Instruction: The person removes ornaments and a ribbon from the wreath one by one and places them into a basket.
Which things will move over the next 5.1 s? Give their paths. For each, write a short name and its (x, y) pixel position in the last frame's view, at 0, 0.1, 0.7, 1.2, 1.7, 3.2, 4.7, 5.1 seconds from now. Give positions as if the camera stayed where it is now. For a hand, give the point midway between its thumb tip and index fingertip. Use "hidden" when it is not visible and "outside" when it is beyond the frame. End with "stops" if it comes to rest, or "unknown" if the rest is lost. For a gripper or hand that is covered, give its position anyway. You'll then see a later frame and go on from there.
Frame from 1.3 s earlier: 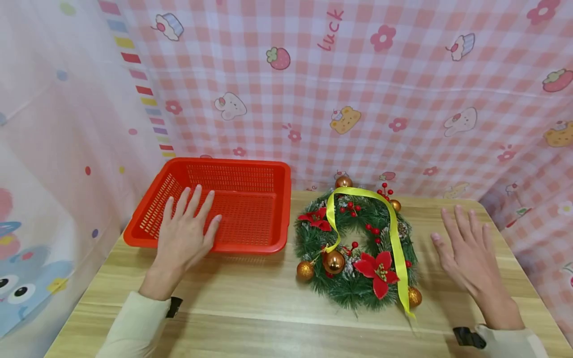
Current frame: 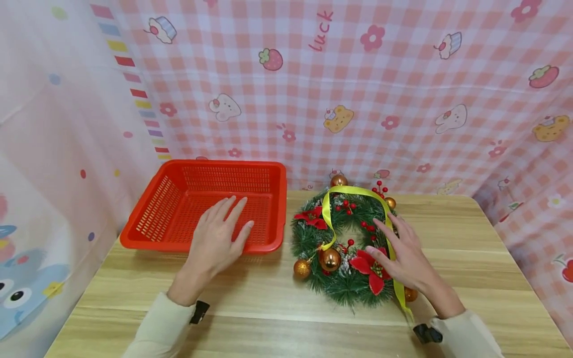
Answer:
shiny copper ball ornament: (329, 260) (329, 260) (329, 260) (330, 257) (330, 257) (342, 233) (308, 212) (282, 206)
left hand: (250, 210) (256, 212) (307, 235) (335, 250) (333, 253) (344, 226) (306, 205) (280, 199)

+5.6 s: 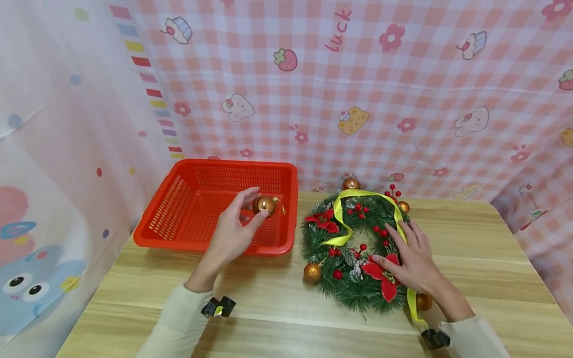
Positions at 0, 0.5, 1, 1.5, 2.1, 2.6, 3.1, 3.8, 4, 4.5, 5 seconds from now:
shiny copper ball ornament: (265, 206) (252, 211) (252, 211) (256, 229) stops
left hand: (265, 200) (251, 204) (251, 204) (271, 207) (297, 219) (297, 219) (296, 220) (296, 220) (299, 224) (328, 264) (324, 262)

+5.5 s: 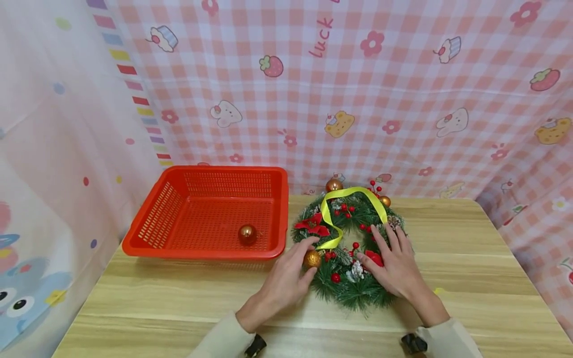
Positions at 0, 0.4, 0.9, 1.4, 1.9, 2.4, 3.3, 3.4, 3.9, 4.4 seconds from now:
glittery gold ball ornament: (312, 259) (315, 255) (315, 249) (311, 242) (302, 235) (285, 223) (261, 220) (264, 201) stops
left hand: (315, 251) (317, 246) (317, 241) (313, 235) (304, 228) (289, 217) (262, 210) (262, 209) (286, 222) (289, 225)

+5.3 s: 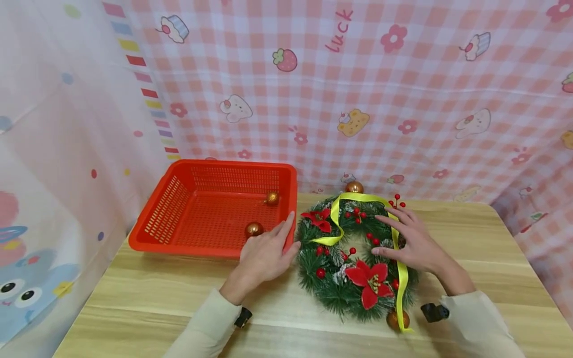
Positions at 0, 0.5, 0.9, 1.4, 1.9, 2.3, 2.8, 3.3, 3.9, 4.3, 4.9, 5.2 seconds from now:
left hand: (295, 224) (295, 225) (296, 224) (296, 224) (295, 225) (295, 225) (296, 224) (295, 224) (296, 224) (295, 225) (307, 239) (316, 249)
right hand: (370, 231) (363, 231) (374, 230) (377, 236) (380, 245) (372, 252) (368, 249) (363, 243) (355, 251) (352, 245) (360, 238) (361, 239)

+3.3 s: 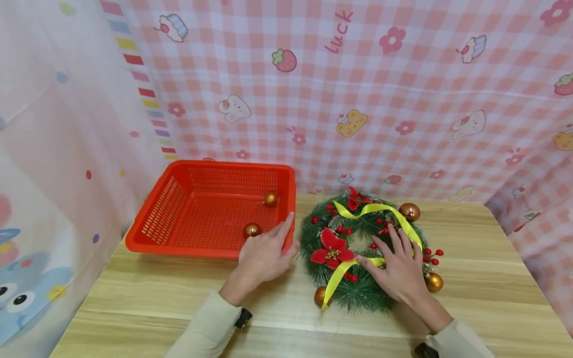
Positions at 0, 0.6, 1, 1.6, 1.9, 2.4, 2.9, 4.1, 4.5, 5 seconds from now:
glittery gold ball ornament: (323, 297) (323, 297) (323, 297) (323, 297) (323, 297) (324, 298) (323, 295) (323, 284) stops
left hand: (294, 224) (295, 225) (294, 225) (306, 239) (315, 249) (323, 277) (325, 290) (336, 274) (337, 276) (337, 268)

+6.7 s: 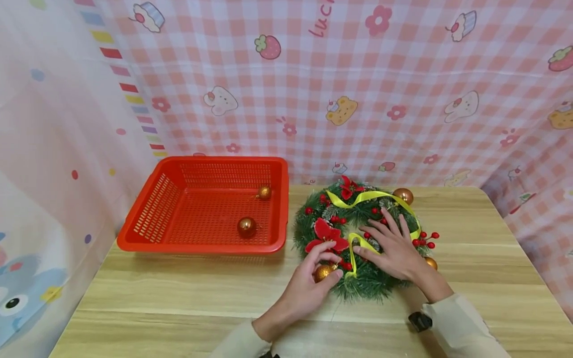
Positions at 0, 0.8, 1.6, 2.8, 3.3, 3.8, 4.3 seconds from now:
glittery gold ball ornament: (324, 272) (315, 267) (329, 278) (258, 231) (243, 222) (255, 237) hidden
left hand: (337, 252) (325, 247) (344, 258) (271, 209) (255, 201) (252, 199) (281, 214)

